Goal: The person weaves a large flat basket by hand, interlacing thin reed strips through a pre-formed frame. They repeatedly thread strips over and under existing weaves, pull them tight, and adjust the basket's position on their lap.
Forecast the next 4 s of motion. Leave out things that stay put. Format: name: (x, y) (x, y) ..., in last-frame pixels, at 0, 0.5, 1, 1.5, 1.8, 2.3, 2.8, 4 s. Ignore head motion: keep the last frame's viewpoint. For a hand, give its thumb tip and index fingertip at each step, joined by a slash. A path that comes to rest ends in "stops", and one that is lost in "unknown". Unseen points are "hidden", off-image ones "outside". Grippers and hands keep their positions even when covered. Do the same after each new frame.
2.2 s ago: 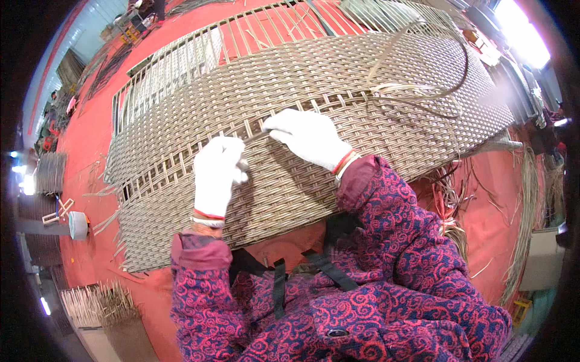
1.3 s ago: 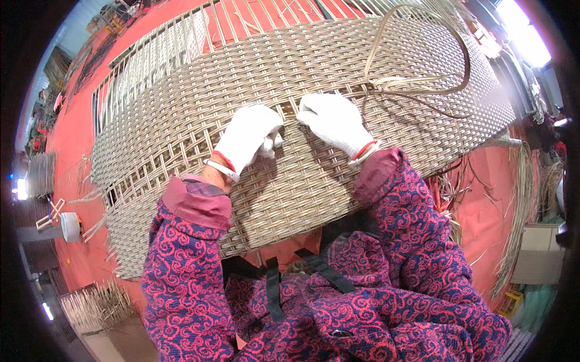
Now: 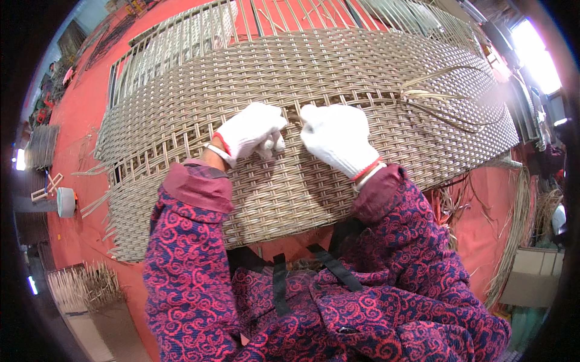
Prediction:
bunch of thin brown weaving strips: (294, 115) (303, 118) (292, 111) (303, 116) (297, 117) (289, 113) (288, 115) (277, 115)
left hand: (285, 123)/(286, 132) (282, 124)/(286, 130) (271, 120)/(276, 118) (282, 122)/(286, 128) (281, 117)/(287, 116) (282, 121)/(283, 122) (280, 122)/(279, 126) (260, 116)/(255, 118)
right hand: (307, 123)/(311, 122) (323, 118)/(323, 121) (311, 115)/(314, 115) (322, 119)/(324, 125) (311, 117)/(313, 118) (294, 111)/(297, 109) (298, 111)/(299, 112) (296, 117)/(290, 101)

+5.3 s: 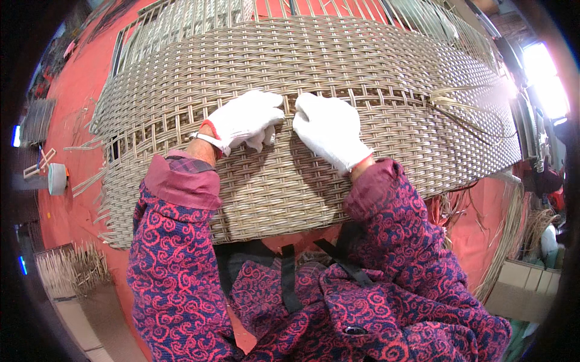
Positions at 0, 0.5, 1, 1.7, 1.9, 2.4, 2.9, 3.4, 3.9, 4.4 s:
bunch of thin brown weaving strips: (290, 110) (291, 109) (283, 106) (249, 111) (225, 118) (243, 103) (261, 111) (261, 109) (252, 104) (199, 140)
left hand: (283, 114)/(284, 120) (284, 107)/(277, 117) (276, 112)/(271, 120) (210, 119)/(210, 124) (159, 142)/(163, 147) (208, 144)/(204, 118) (252, 122)/(246, 121) (251, 119)/(250, 123) (243, 113)/(240, 117) (174, 158)/(173, 154)
right hand: (300, 113)/(305, 114) (302, 105)/(305, 106) (290, 106)/(297, 106) (285, 104)/(284, 83) (289, 102)/(283, 82) (261, 107)/(266, 104) (272, 122)/(274, 122) (265, 107)/(270, 110) (264, 109)/(260, 86) (218, 133)/(207, 118)

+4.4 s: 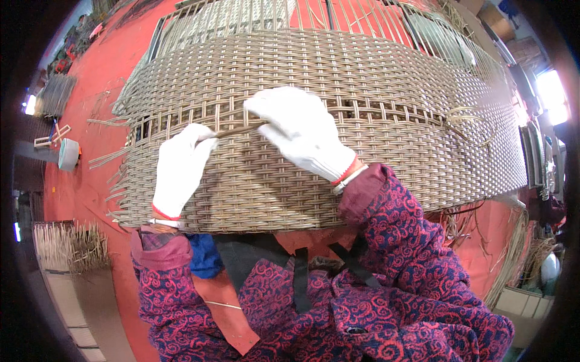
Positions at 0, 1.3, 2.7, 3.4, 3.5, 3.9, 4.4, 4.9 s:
bunch of thin brown weaving strips: (240, 130) (271, 114) (214, 134) (245, 121) (243, 119) (244, 116) (236, 110) (199, 124)
left hand: (210, 145)/(209, 141) (264, 122)/(262, 119) (212, 139)/(207, 136) (238, 128)/(234, 123) (237, 123)/(236, 121) (239, 126)/(235, 131) (229, 117)/(218, 118) (129, 143)/(125, 147)
right hand: (261, 127)/(254, 110) (276, 127)/(282, 131) (223, 138)/(221, 128) (253, 126)/(257, 127) (250, 128)/(253, 127) (247, 114)/(250, 116) (237, 116)/(242, 90) (247, 123)/(248, 101)

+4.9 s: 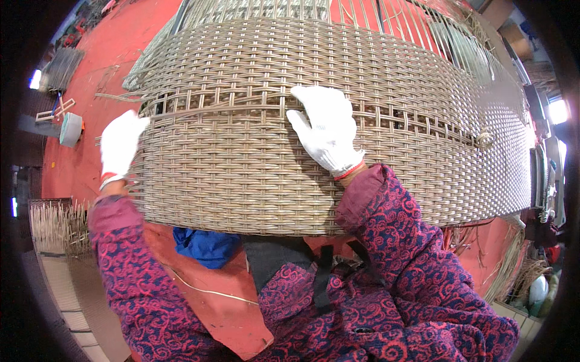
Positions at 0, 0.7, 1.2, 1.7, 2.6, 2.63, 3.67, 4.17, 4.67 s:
bunch of thin brown weaving strips: (227, 108) (232, 112) (368, 114) (376, 114) (377, 110) (377, 110) (383, 109) (376, 111) (365, 109)
left hand: (145, 123)/(139, 127) (113, 134)/(126, 117) (210, 90)/(210, 79) (215, 93)/(211, 85) (215, 93)/(210, 86) (214, 93)/(210, 86) (216, 94)/(208, 86) (214, 94)/(207, 86) (210, 93)/(207, 90)
right hand: (290, 116)/(295, 92) (334, 186)/(335, 160) (479, 156)/(481, 147) (483, 146)/(483, 139) (476, 130)/(477, 132) (476, 128)/(477, 128) (478, 144)/(480, 135) (468, 143)/(469, 144) (468, 137)/(468, 139)

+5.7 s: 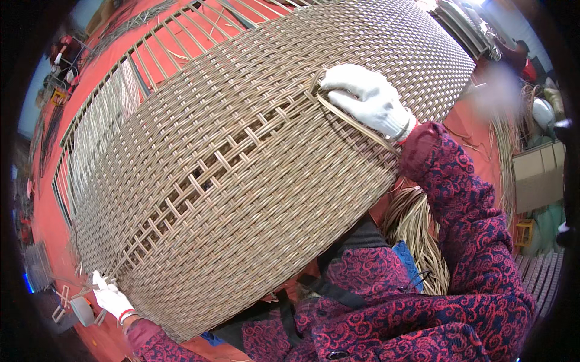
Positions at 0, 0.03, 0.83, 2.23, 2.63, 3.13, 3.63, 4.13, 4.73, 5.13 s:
bunch of thin brown weaving strips: (186, 184) (185, 184) (181, 188) (119, 308) (111, 334) hidden hidden (77, 346) (103, 359) (126, 341)
left hand: (103, 280)/(94, 271) (104, 281)/(94, 271) (106, 286)/(100, 279) (104, 330)/(105, 322) (104, 353)/(101, 344) unknown
right hand: (333, 95)/(328, 85) (337, 93)/(332, 81) (339, 121)/(342, 94) (145, 165)/(128, 152) (108, 316)/(105, 305) unknown

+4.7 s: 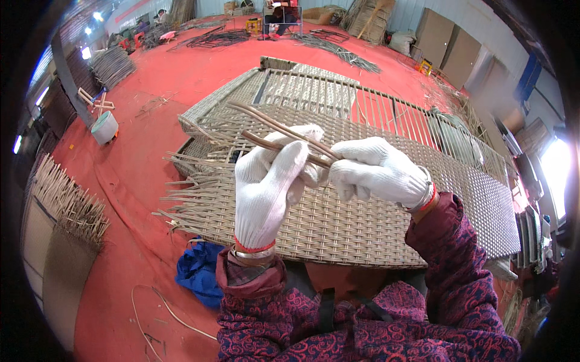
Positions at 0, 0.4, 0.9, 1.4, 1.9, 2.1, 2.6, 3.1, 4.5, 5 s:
bunch of thin brown weaving strips: (319, 156) (339, 186) (342, 210) (359, 216) (351, 211) (359, 206) (376, 189) (388, 190) (362, 176) (362, 174)
left hand: (298, 141)/(308, 126) (321, 165)/(327, 159) (337, 199)/(337, 184) (336, 213)/(340, 207) (339, 230)/(343, 224) (339, 226)/(343, 217) (328, 193)/(320, 174) (320, 194)/(318, 183) (291, 186)/(291, 176) (289, 175)/(292, 173)
right hand: (330, 170)/(323, 179) (351, 202)/(346, 205) (342, 222)/(338, 226) (349, 247)/(347, 249) (347, 236)/(339, 236) (345, 235)/(336, 234) (393, 179)/(388, 176) (337, 173)/(340, 175) (300, 182)/(297, 180) (307, 183)/(304, 178)

